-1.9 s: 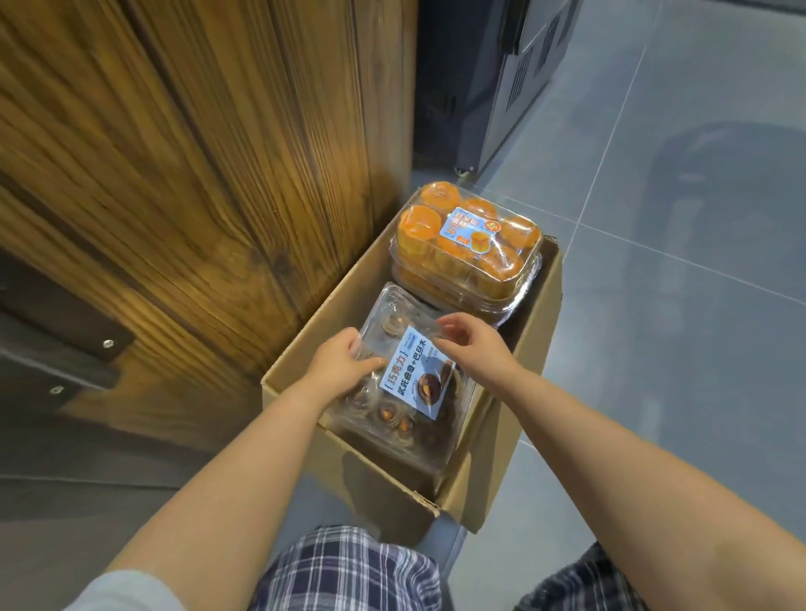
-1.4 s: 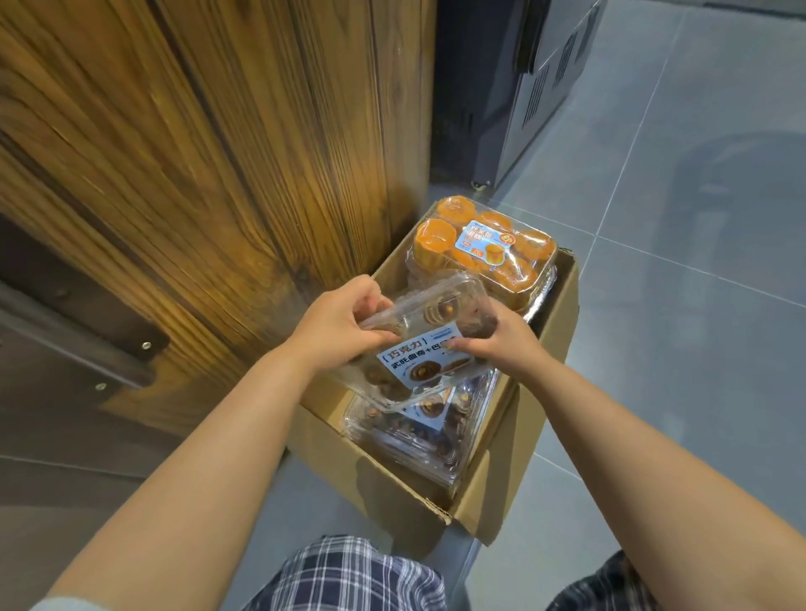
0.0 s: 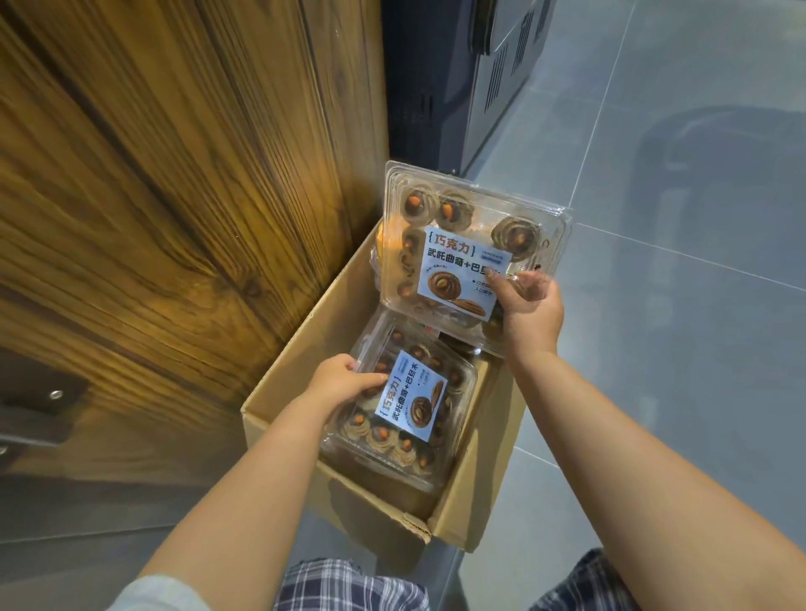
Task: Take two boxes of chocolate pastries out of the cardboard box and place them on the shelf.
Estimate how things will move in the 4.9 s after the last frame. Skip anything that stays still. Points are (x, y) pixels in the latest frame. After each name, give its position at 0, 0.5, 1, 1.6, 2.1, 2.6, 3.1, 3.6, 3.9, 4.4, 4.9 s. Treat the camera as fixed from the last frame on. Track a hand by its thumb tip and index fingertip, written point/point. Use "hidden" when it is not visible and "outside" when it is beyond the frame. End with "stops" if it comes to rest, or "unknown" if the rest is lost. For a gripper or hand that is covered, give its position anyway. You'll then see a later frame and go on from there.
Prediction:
clear box of chocolate pastries: (471, 258) (555, 147) hidden hidden hidden hidden hidden hidden hidden hidden hidden
clear box of chocolate pastries: (405, 397) (395, 351) hidden hidden hidden hidden hidden hidden hidden hidden hidden
left hand: (386, 375)/(365, 380) (355, 319)/(343, 304) unknown
right hand: (488, 272)/(514, 279) (596, 154)/(641, 178) unknown

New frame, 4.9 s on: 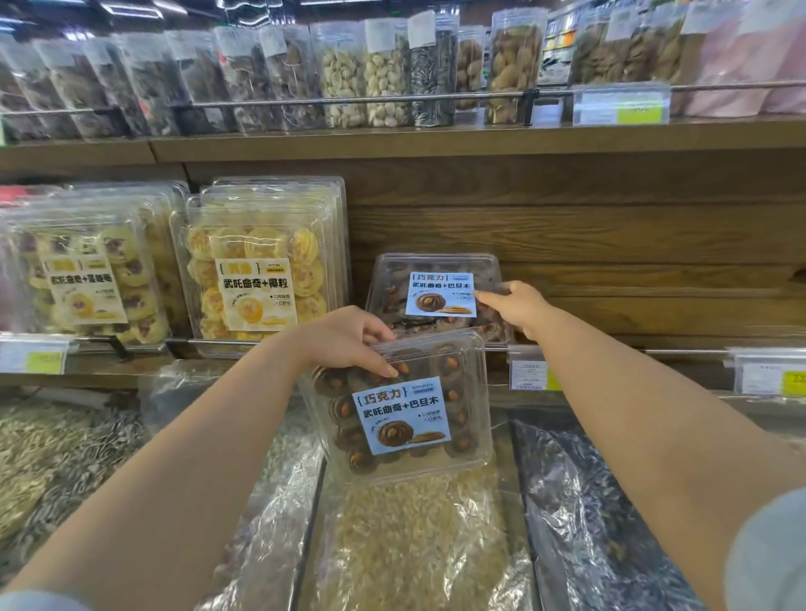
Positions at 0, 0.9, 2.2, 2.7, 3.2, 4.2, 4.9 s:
clear box of chocolate pastries: (399, 407) (456, 281) (441, 254) (440, 246) (442, 245) (428, 294) hidden
left hand: (395, 375)/(398, 351) (418, 236)/(394, 171) (390, 278)/(369, 232) (382, 263)/(358, 236) (412, 280)/(357, 259) outside unknown
right hand: (468, 294)/(487, 294) (495, 253)/(497, 264) (474, 275)/(516, 219) (466, 276)/(516, 228) (471, 284)/(530, 244) outside unknown

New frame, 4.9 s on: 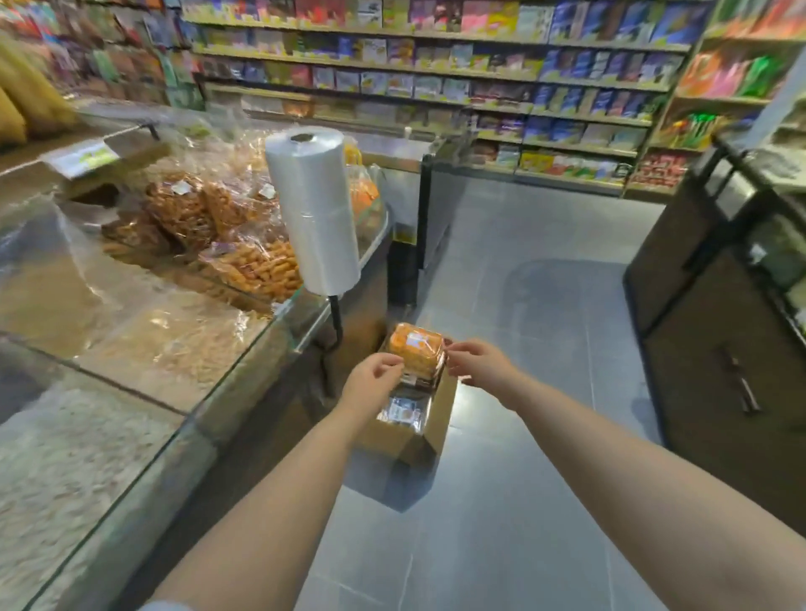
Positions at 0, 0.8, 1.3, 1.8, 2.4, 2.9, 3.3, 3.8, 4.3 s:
clear box of chocolate pastries: (403, 411) (403, 411) (403, 411) (403, 411) (407, 407) (404, 396) (404, 371) (410, 358) (411, 359)
left hand: (398, 372)/(402, 368) (428, 297)/(430, 297) (403, 364)/(404, 365) (392, 389)/(385, 392) (400, 397)/(389, 398) (398, 391)/(392, 382) (391, 372)/(377, 357) (389, 398)/(374, 396) (395, 409)/(380, 412)
right hand: (450, 357)/(443, 357) (455, 297)/(452, 298) (430, 357)/(428, 357) (413, 377)/(410, 376) (415, 378)/(412, 376) (408, 381)/(412, 364) (409, 365)/(416, 359) (418, 353)/(424, 351) (420, 356)/(426, 353)

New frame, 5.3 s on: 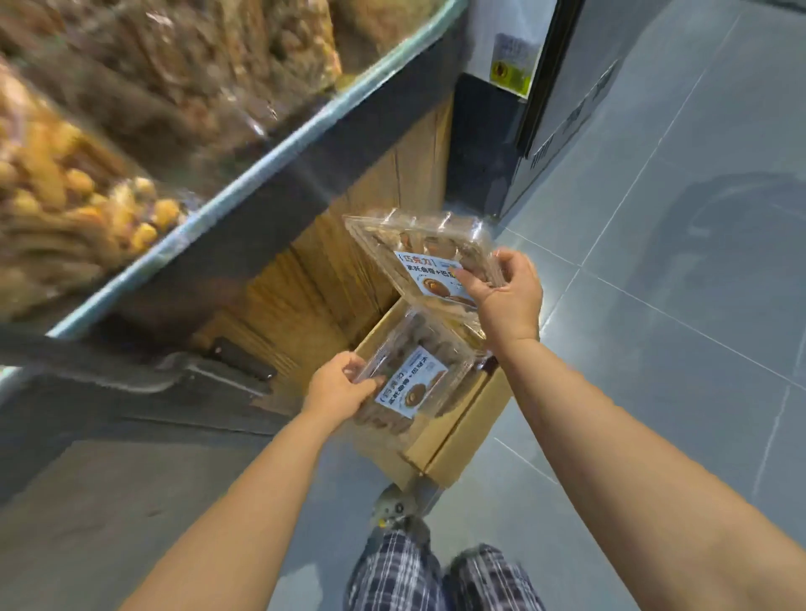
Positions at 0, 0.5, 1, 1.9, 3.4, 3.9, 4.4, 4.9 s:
left hand: (382, 378)/(367, 371) outside unknown
right hand: (452, 265)/(478, 261) (331, 448)/(429, 422) unknown

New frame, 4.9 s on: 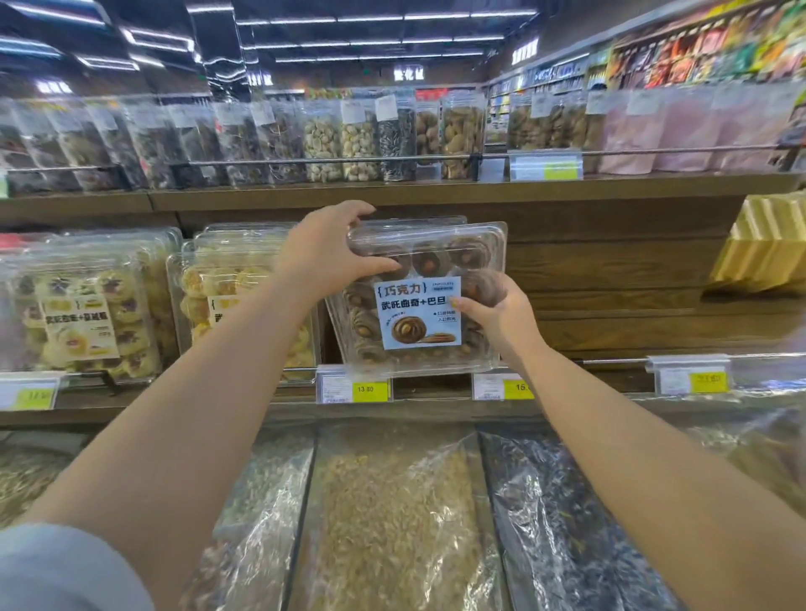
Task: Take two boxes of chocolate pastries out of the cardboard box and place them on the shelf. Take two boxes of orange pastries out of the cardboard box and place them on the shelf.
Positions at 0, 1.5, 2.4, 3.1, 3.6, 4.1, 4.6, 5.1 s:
clear box of chocolate pastries: (418, 304) (418, 303) (410, 327) hidden hidden hidden hidden hidden
left hand: (401, 259)/(373, 211) (385, 310)/(338, 285) (557, 447)/(558, 448) unknown
right hand: (454, 303)/(469, 277) (450, 294)/(461, 284) (659, 482)/(640, 488) unknown

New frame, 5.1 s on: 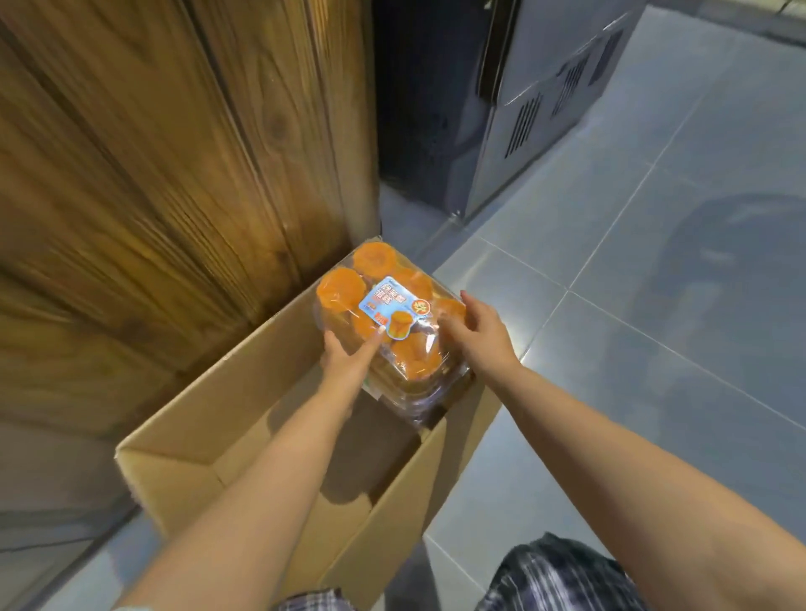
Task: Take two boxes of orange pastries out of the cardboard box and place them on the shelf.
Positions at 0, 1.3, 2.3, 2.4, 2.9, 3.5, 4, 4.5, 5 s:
clear box of orange pastries: (390, 312) (298, 346) (201, 340) (127, 349) hidden hidden hidden hidden hidden
clear box of orange pastries: hidden (396, 331) (399, 319) (401, 299) hidden hidden hidden hidden hidden
left hand: (384, 324)/(333, 319) (315, 355)/(257, 295) (204, 334)/(93, 241) (87, 339)/outside unknown
right hand: (439, 309)/(454, 292) (400, 335)/(448, 335) (394, 295)/(474, 265) (382, 260)/(496, 222) unknown

